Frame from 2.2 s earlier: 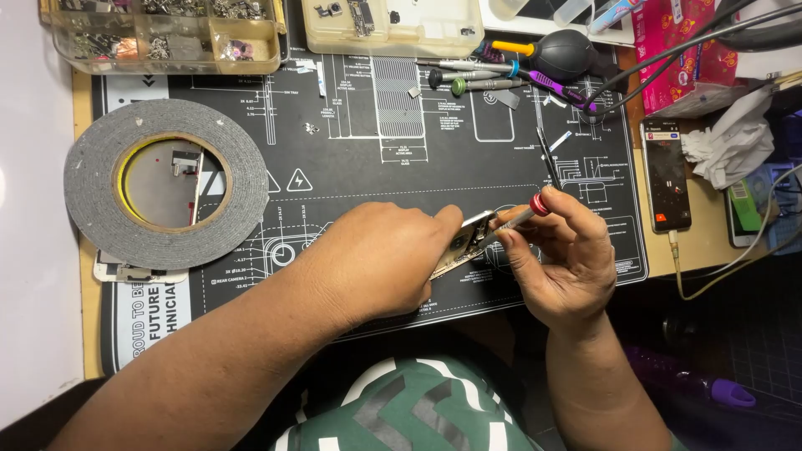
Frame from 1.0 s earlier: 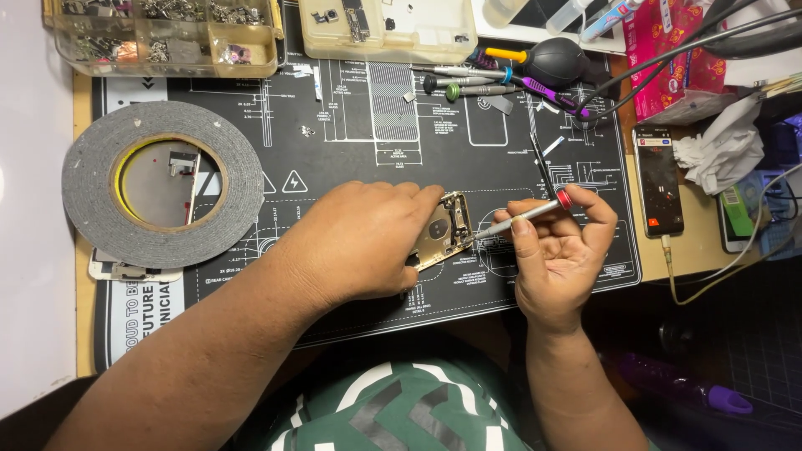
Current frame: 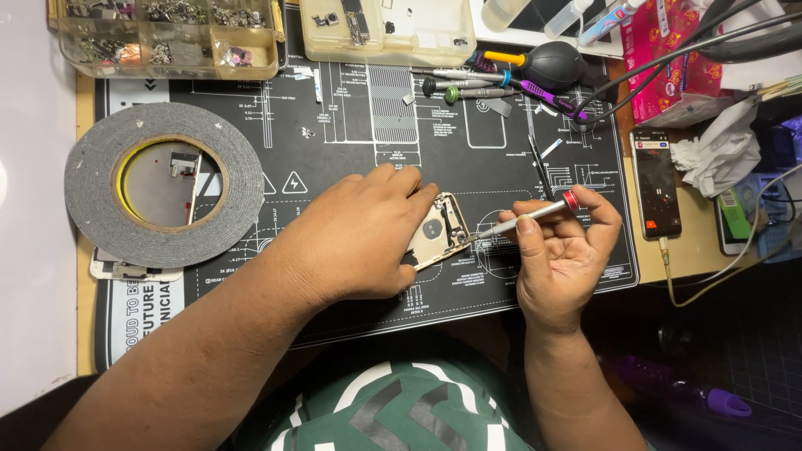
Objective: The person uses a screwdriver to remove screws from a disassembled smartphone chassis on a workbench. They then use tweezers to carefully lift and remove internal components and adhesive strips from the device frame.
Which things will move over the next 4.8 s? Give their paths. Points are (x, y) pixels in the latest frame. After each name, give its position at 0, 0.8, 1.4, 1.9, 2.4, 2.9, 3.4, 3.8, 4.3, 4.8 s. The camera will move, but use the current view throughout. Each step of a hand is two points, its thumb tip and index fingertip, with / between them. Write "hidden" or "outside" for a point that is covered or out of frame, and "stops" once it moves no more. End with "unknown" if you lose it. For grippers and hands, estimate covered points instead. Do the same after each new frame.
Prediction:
gold smartphone chassis: (421, 239) (417, 254) (418, 254) (419, 255) (418, 253) (421, 240) (441, 249) (439, 248) stops
silver screwdriver with red cap: (524, 219) (525, 212) (530, 213) (530, 214) (529, 214) (539, 217) (515, 227) (509, 225) (475, 213) (469, 208)
left hand: (409, 272)/(425, 205) (446, 241)/(442, 227) (447, 238)/(445, 230) (443, 232)/(438, 231) (440, 232)/(440, 228) (417, 269)/(401, 209) (413, 261)/(429, 237) (414, 256)/(428, 233) stops
right hand: (526, 220)/(572, 194) (534, 212)/(589, 191) (538, 214)/(597, 195) (537, 215)/(595, 196) (534, 215)/(592, 196) (542, 216)/(602, 196) (508, 232)/(559, 196) (504, 230)/(552, 193) (467, 220)/(484, 175) (470, 197)/(475, 164)

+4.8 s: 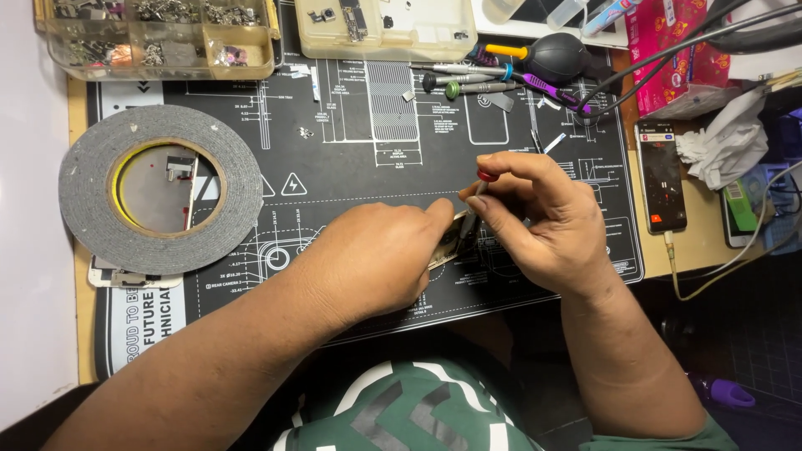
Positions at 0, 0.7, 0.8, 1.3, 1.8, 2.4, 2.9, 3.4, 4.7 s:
gold smartphone chassis: (437, 248) (436, 246) (433, 243) (419, 243) (428, 243) (431, 255) stops
silver screwdriver with red cap: (474, 207) (469, 202) (522, 191) (512, 211) (520, 193) stops
left hand: (417, 259)/(428, 231) (417, 262)/(427, 219) (413, 263)/(415, 230) (424, 213)/(415, 202) (427, 215)/(417, 186) (426, 235)/(419, 204) (421, 236)/(414, 204) (418, 233)/(411, 205) (423, 237)/(429, 214)
right hand: (475, 195)/(479, 161) (466, 206)/(476, 165) (524, 199)/(567, 159) (506, 202)/(512, 165) (480, 215)/(469, 201) (471, 220)/(450, 206) (477, 204)/(457, 202) (471, 202)/(444, 198) (488, 212)/(458, 214)

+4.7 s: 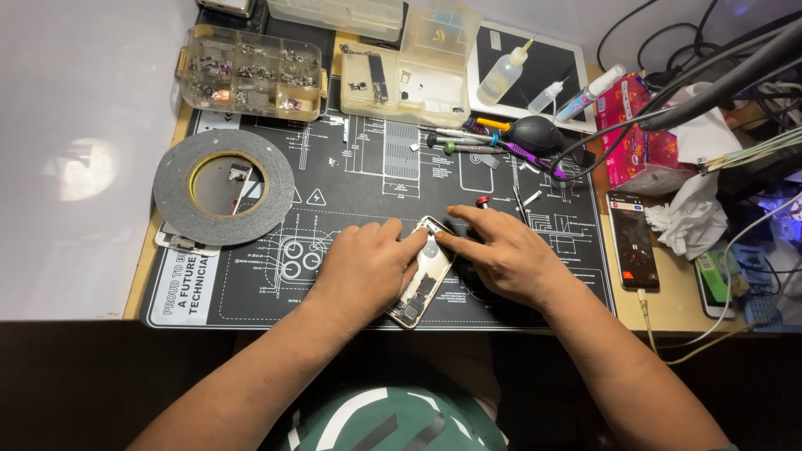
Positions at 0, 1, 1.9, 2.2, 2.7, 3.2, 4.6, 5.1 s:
gold smartphone chassis: (420, 273) (420, 273) (421, 273) (421, 273) (420, 271) (404, 265) (420, 266) (422, 266)
left hand: (412, 254)/(420, 237) (412, 252)/(422, 234) (411, 251)/(418, 238) (410, 242)/(421, 212) (398, 244)/(404, 220) (380, 279)/(369, 241) (352, 262)/(346, 233) (353, 259)/(340, 238)
right hand: (467, 237)/(442, 237) (472, 243)/(451, 240) (475, 253)/(445, 239) (493, 259)/(468, 240) (480, 263)/(456, 244) (450, 255)/(429, 225) (446, 247)/(455, 244) (450, 251)/(454, 241)

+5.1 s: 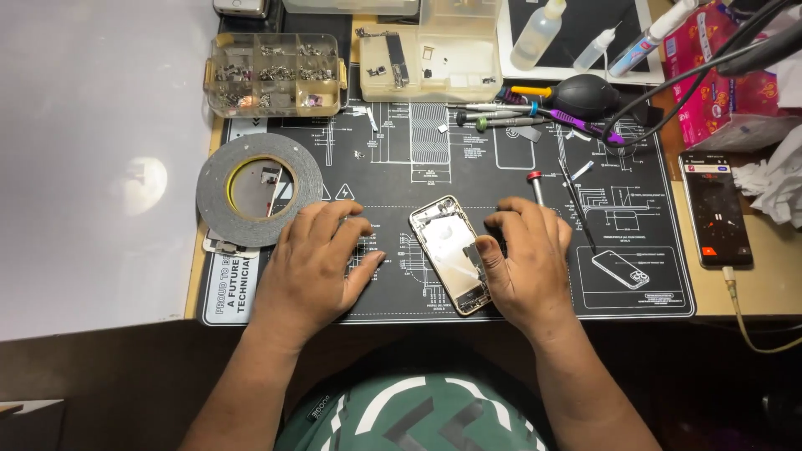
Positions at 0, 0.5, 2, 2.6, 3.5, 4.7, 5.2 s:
left hand: (380, 253)/(366, 232) (377, 251)/(360, 238) (366, 248)/(355, 240) (366, 247)/(356, 240) (372, 245)/(356, 240) (363, 242)/(360, 239) (365, 244)/(360, 245)
right hand: (479, 240)/(488, 226) (496, 226)/(481, 217) (455, 212)/(445, 207) (456, 218)/(445, 216) (453, 218)/(447, 214) (494, 186)/(491, 181) (501, 183)/(497, 186)

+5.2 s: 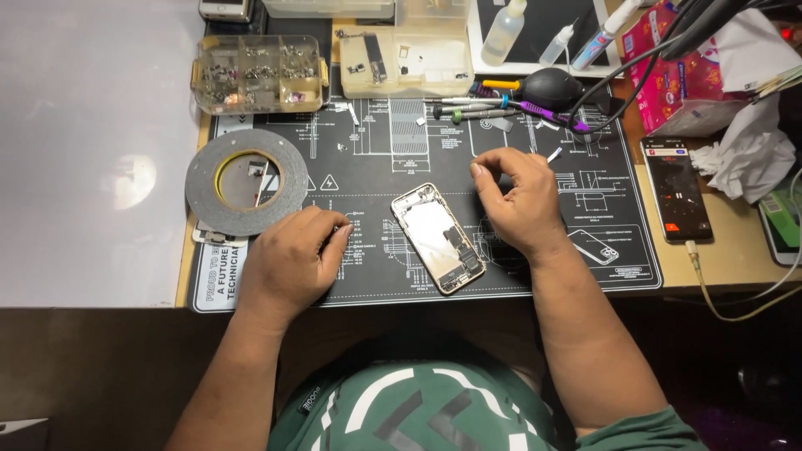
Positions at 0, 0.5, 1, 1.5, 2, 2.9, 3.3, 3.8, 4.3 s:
left hand: (350, 228)/(346, 231) (353, 229)/(346, 230) (353, 229)/(346, 230) (354, 230)/(346, 228) (354, 231)/(345, 226) (353, 233)/(346, 226) (400, 246)/(403, 223) (422, 210)/(421, 218) (425, 208)/(424, 215)
right hand: (477, 167)/(473, 170) (471, 173)/(466, 178) (465, 176)/(458, 174) (461, 192)/(444, 193) (452, 204)/(436, 203) (447, 214)/(439, 206) (452, 208)/(447, 195) (459, 216)/(455, 210) (462, 220)/(459, 215)

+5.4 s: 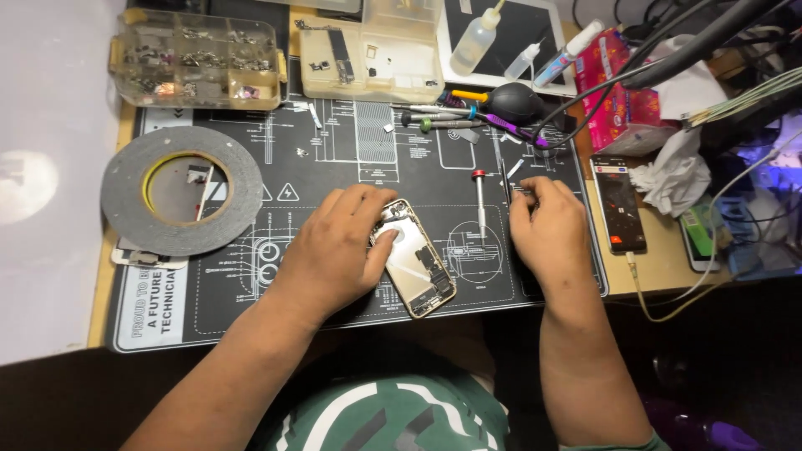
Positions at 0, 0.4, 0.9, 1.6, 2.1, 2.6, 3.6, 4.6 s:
black tweezers: (510, 195) (504, 183) (423, 246) (422, 241) (421, 243) (424, 243) (427, 243) (434, 245)
left hand: (392, 232)/(394, 197) (399, 248)/(393, 197) (399, 247)/(390, 212) (399, 247)/(394, 223) (401, 246)/(390, 222) (399, 247)/(393, 228) (404, 242)/(394, 236) (410, 242)/(397, 229)
right hand: (520, 193)/(523, 189) (512, 187)/(518, 194) (438, 254)/(435, 248) (435, 251)/(429, 244) (433, 257)/(429, 249) (436, 254)/(431, 245) stops

